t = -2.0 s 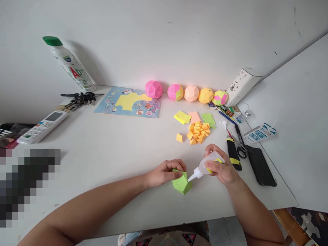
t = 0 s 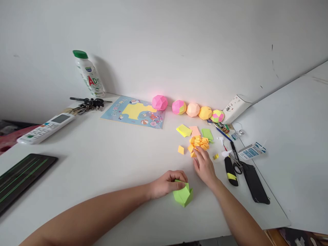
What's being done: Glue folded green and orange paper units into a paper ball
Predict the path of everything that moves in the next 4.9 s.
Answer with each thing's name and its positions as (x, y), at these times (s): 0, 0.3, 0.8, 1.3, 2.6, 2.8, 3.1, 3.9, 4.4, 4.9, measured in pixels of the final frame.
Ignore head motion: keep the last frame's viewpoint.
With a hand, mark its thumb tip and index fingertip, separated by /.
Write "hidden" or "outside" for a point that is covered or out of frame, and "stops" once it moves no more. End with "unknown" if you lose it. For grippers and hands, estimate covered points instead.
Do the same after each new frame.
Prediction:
green partly built paper ball: (183, 195) (183, 194) (186, 195) (186, 196) (185, 197) (185, 198) (185, 198) (184, 196) (186, 179) (185, 179)
folded orange paper unit: (194, 154) (196, 158) (192, 182) (191, 184) (190, 188) (190, 188) (190, 189) (190, 190) (195, 177) (194, 182)
left hand: (188, 186)/(183, 190) (188, 186)/(183, 190) (187, 188)/(186, 191) (187, 187)/(186, 191) (187, 191)/(185, 190) (186, 193)/(185, 192) (187, 193)/(184, 192) (184, 177)/(187, 179) (187, 187)/(190, 166) (187, 187)/(187, 166)
right hand: (196, 159)/(192, 151) (196, 159)/(193, 155) (191, 179)/(192, 178) (189, 179)/(189, 179) (189, 183)/(190, 182) (189, 183)/(189, 183) (189, 184)/(189, 184) (188, 188)/(190, 187) (196, 176)/(195, 171) (194, 181)/(190, 177)

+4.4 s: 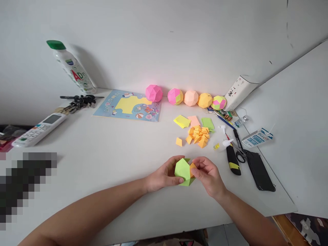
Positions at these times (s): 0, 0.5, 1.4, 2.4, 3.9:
green partly built paper ball: (183, 172) (182, 171) (184, 163) (185, 162) (178, 159)
folded orange paper unit: (193, 169) (192, 174) (194, 168) (190, 171) (181, 166)
left hand: (183, 181)/(187, 158) (184, 180)/(184, 158) (185, 178)/(189, 167) (184, 177)/(188, 164) (180, 166)/(182, 164)
right hand: (193, 169)/(193, 163) (191, 174)/(188, 169) (189, 173)/(187, 168) (189, 170)/(188, 172) (228, 146)/(236, 146)

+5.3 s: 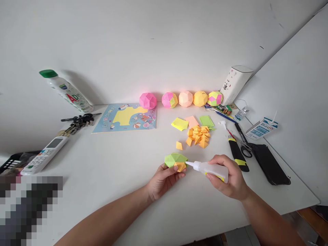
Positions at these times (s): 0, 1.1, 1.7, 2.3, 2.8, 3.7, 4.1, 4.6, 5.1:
white glue bottle with yellow label: (211, 170) (209, 175) (209, 175) (208, 177) (210, 178) (211, 173) (211, 173) (211, 173) (210, 166)
folded orange paper unit: (180, 167) (180, 167) (181, 168) (183, 171) stops
left hand: (179, 166)/(183, 163) (180, 167)/(184, 164) (181, 168)/(184, 165) (182, 170)/(185, 168) stops
right hand: (209, 174)/(211, 167) (205, 178)/(209, 170) (204, 177)/(209, 170) (203, 182)/(205, 172) (203, 180)/(206, 172) (203, 173)/(208, 162) (203, 174)/(208, 165) (204, 175)/(208, 166) (205, 163)/(208, 157)

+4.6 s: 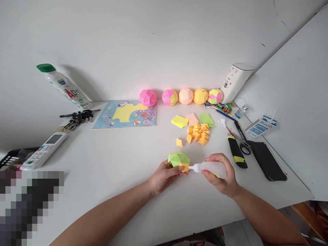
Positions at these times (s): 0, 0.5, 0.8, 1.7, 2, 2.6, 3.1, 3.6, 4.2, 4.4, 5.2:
white glue bottle with yellow label: (211, 169) (210, 162) (208, 159) (204, 159) (203, 159) (202, 159) (201, 160) (201, 162) (214, 156) (209, 158) (208, 157)
right hand: (204, 170)/(208, 162) (205, 159)/(208, 154) (205, 152)/(207, 151) (204, 149)/(207, 155) (203, 149)/(206, 156) (202, 149)/(207, 157) (201, 150)/(209, 159) (199, 152)/(205, 160) (214, 153)/(212, 150) (208, 155)/(207, 153) (207, 152)/(207, 153)

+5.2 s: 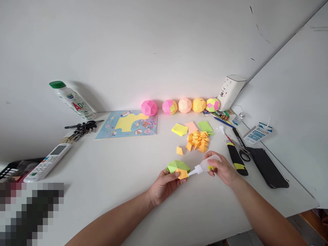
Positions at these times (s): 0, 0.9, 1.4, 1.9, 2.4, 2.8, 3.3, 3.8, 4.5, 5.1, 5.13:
white glue bottle with yellow label: (207, 165) (203, 166) (203, 168) (221, 149) (214, 147) stops
folded orange paper unit: (179, 150) (179, 150) (179, 150) (179, 150) (179, 150) (179, 150) (192, 156) (189, 171) stops
right hand: (207, 160)/(206, 160) (202, 159)/(203, 163) (202, 162)/(203, 166) (215, 154)/(214, 144) (217, 160)/(221, 158) (184, 152)/(183, 150) (192, 154)/(192, 152) (191, 171)/(192, 170) stops

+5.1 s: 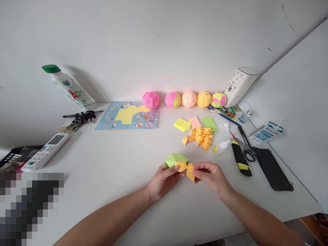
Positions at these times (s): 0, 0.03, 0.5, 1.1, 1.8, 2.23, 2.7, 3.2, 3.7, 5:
folded orange paper unit: (181, 167) (181, 167) (181, 167) (182, 169) (182, 169) (182, 169) (183, 171) (184, 175) (183, 177) (175, 168)
folded orange paper unit: (191, 172) (191, 172) (191, 172) (188, 173) (187, 173) (188, 174) (188, 176) (190, 178) (189, 181) (180, 177)
left hand: (179, 165)/(182, 165) (179, 165)/(182, 165) (180, 165)/(183, 165) (181, 167)/(186, 166) (181, 169)/(185, 169) (182, 169)/(186, 167) (184, 173)/(186, 173) (185, 176)/(189, 168) (185, 177)/(190, 169) (180, 173)/(182, 170)
right hand: (193, 170)/(193, 170) (193, 170)/(193, 170) (193, 170)/(193, 170) (191, 172)/(192, 172) (191, 172)/(191, 172) (191, 172)/(191, 172) (191, 171)/(193, 170) (190, 174)/(196, 174) (190, 174)/(195, 173) (221, 150)/(236, 137)

